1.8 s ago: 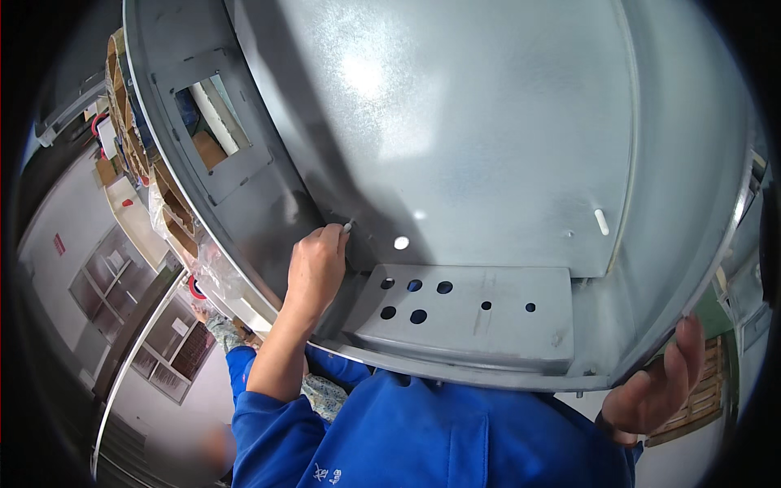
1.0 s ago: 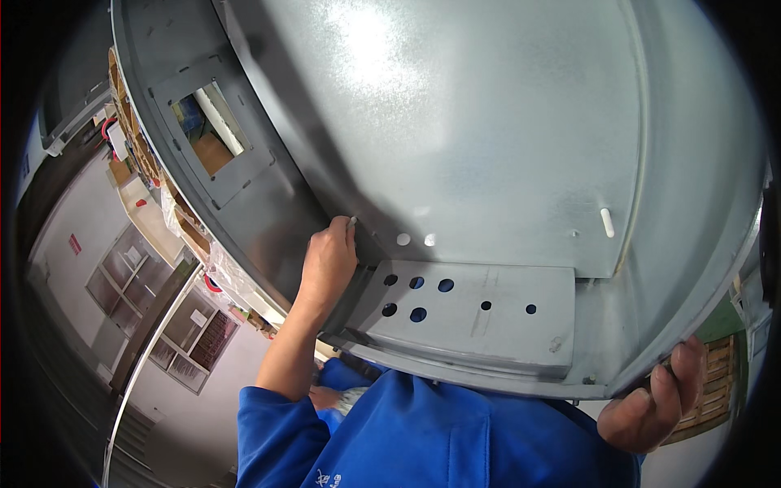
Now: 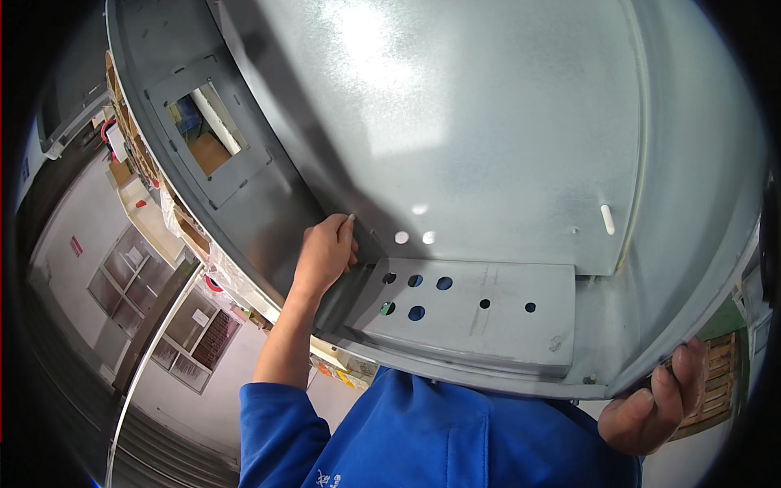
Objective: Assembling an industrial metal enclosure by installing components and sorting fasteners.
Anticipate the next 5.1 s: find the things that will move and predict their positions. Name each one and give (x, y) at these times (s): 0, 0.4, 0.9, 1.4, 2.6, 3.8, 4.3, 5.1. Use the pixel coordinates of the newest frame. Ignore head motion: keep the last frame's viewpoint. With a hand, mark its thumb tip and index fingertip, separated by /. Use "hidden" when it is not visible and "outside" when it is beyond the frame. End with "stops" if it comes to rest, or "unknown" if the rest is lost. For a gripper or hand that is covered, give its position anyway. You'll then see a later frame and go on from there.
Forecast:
gray metal enclosure: (454, 159) (453, 158) (446, 170) (374, 194) (285, 266) (226, 226) stops
small white stud cap: (350, 218) (351, 217) (335, 239) (328, 253) hidden hidden hidden hidden
clear plastic bag of small gray parts: hidden hidden (240, 265) (240, 265) (240, 265) (239, 267) (261, 268) (265, 258)
left hand: (351, 220)/(355, 230) (351, 223)/(355, 225) (342, 241)/(338, 233) (320, 316)/(313, 311) (347, 289)/(348, 280) (255, 261)/(247, 252) (291, 269)/(280, 249) (265, 252)/(250, 241)
right hand: (649, 404)/(666, 366) (651, 400)/(668, 362) (655, 377)/(668, 347) (664, 342)/(668, 337) (655, 337)/(672, 329) (695, 309)/(707, 291) (413, 434)/(387, 438) (267, 237)/(261, 229)

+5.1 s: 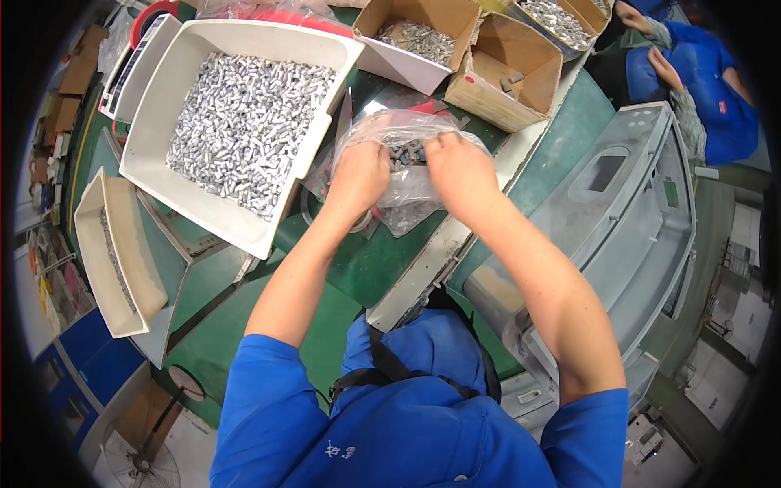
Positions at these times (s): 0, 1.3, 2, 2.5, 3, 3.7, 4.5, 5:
clear plastic bag of small gray parts: (406, 165) (396, 183) (401, 187) (397, 180) (400, 185) (412, 200) (429, 214) (429, 211)
left hand: (386, 150)/(390, 116) (373, 157)/(381, 146) (392, 166)/(403, 165) (377, 183)/(384, 167) (349, 176)/(363, 149) (357, 193)/(380, 146) (379, 221)/(405, 181) (382, 216)/(406, 172)
right hand: (440, 165)/(434, 145) (426, 211)/(410, 201) (430, 184)/(425, 179) (425, 159)/(419, 151) (418, 167)/(410, 153) (412, 208)/(398, 194) (459, 194)/(452, 188) (423, 163)/(417, 140)

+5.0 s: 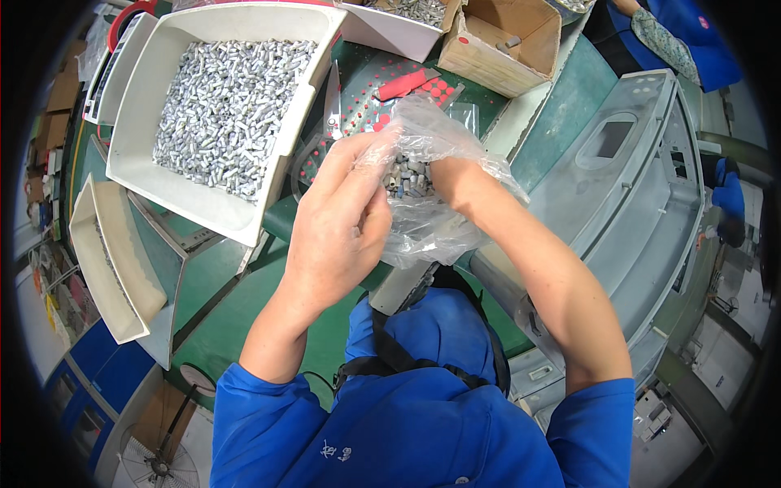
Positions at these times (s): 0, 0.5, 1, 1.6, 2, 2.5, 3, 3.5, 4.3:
left hand: (374, 190)/(396, 139) (360, 184)/(383, 131) (358, 222)/(406, 160) (360, 202)/(392, 141) (370, 204)/(397, 145) (374, 203)/(396, 138) (375, 208)/(395, 139) (377, 218)/(392, 152) (354, 229)/(355, 171)
right hand: (418, 133)/(410, 110) (420, 138)/(409, 118) (412, 132)/(401, 101) (445, 149)/(429, 123) (454, 151)/(441, 132) (448, 148)/(436, 130) (464, 198)/(452, 192) (457, 195)/(452, 189) (425, 163)/(400, 137)

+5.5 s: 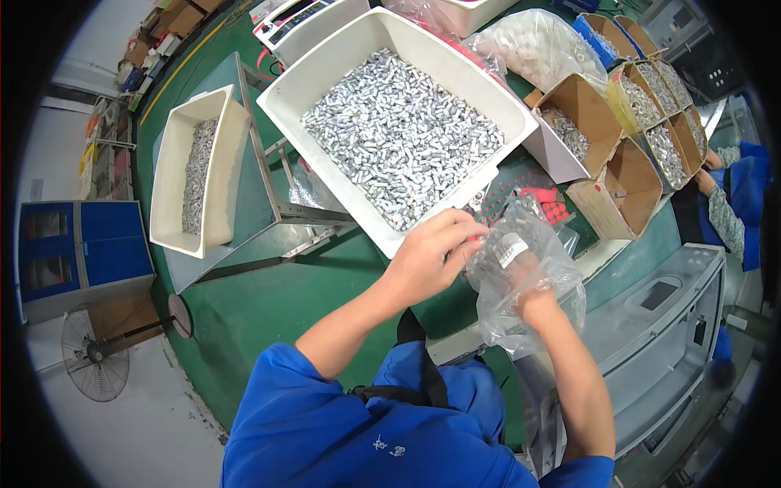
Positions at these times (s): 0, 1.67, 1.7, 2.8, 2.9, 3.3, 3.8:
clear plastic bag of small gray parts: (522, 271) (520, 258) (521, 258) (520, 253) (522, 253) (515, 236) (523, 251)
left hand: (474, 249)/(482, 233) (380, 134)/(387, 136) (383, 133)/(390, 133) (425, 163)/(427, 161) (447, 180)/(450, 177) (526, 323)/(548, 305) (455, 133)/(463, 124)
right hand: (502, 275)/(498, 250) (507, 290)/(503, 266) (509, 292)/(504, 266) (523, 292)/(521, 264) (524, 292)/(521, 265) (549, 280)/(544, 265) (533, 293)/(533, 280)

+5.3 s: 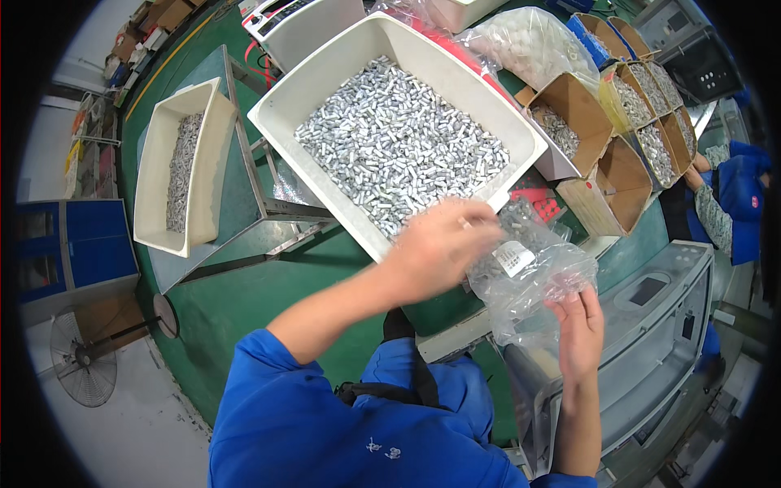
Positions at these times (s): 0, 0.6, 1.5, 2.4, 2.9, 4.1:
small silver fastener: hidden hidden hidden (476, 246) (519, 337) (497, 319)
left hand: (480, 243)/(494, 229) (390, 163)/(396, 158) (390, 164)/(389, 164) (461, 254)/(471, 252) (506, 339)/(514, 336) (489, 314)/(502, 307)
right hand: (572, 293)/(566, 271) (546, 317)/(543, 297) (533, 331)/(531, 309) (539, 329)/(543, 303) (527, 335)/(529, 325) (533, 329)/(528, 318)

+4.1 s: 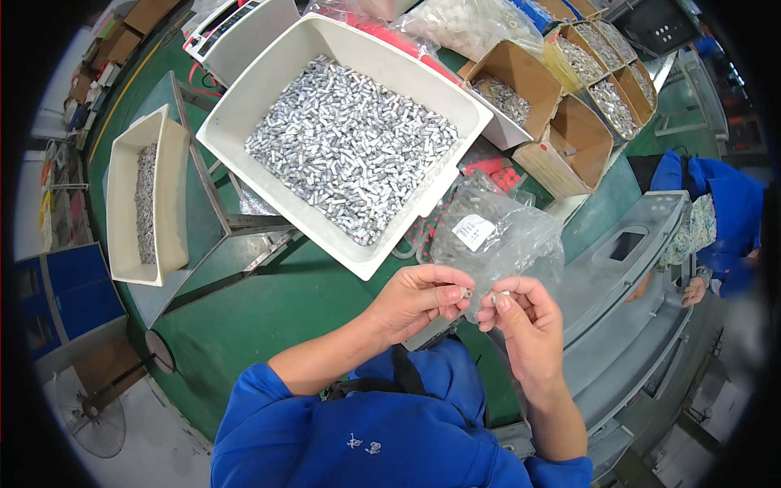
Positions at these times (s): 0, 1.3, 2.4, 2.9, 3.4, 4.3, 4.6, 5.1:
clear plastic bag of small gray parts: (494, 239) (494, 239) (491, 238) (485, 229) (470, 253) (473, 238) stops
left hand: (455, 290)/(469, 281) (388, 182)/(398, 170) (481, 284)/(491, 258) (485, 275)/(496, 258) (443, 252)/(455, 241) (458, 220)/(473, 210) (455, 219)/(467, 213) (460, 218)/(462, 214)
right hand: (503, 298)/(498, 289) (479, 377)/(476, 365) (492, 324)/(513, 285) (533, 230)/(544, 206) (535, 232)/(532, 219) (488, 307)/(487, 282) (492, 309)/(493, 308) (494, 313)/(496, 313)

